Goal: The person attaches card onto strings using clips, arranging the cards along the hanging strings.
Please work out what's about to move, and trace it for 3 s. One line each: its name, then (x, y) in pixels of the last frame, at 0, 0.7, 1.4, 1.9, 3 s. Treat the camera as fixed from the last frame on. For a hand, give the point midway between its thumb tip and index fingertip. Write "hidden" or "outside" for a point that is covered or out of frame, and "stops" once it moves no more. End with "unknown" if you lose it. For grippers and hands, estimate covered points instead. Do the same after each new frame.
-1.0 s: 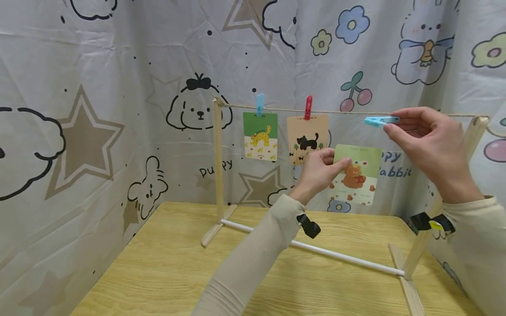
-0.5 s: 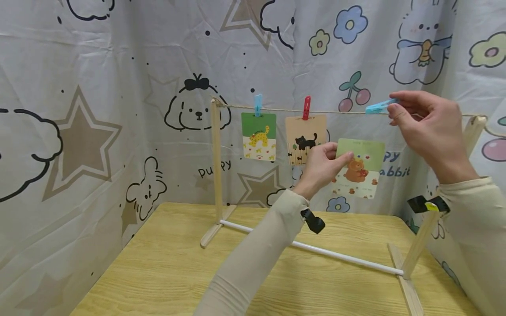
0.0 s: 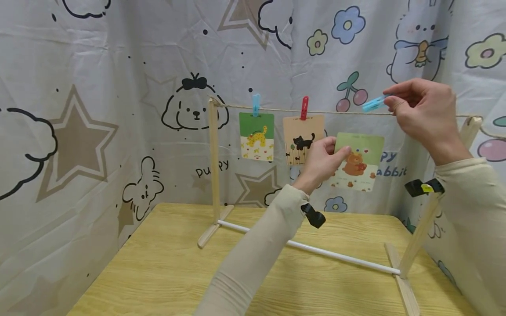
green card with orange cat: (357, 162) (356, 155) (355, 151) (356, 149) (355, 147)
light blue clothespin: (376, 104) (368, 104) (364, 110) stops
left hand: (347, 148) (346, 142) (344, 139) (345, 136) (335, 141)
right hand: (384, 97) (374, 95) (366, 100) (362, 102) (360, 100)

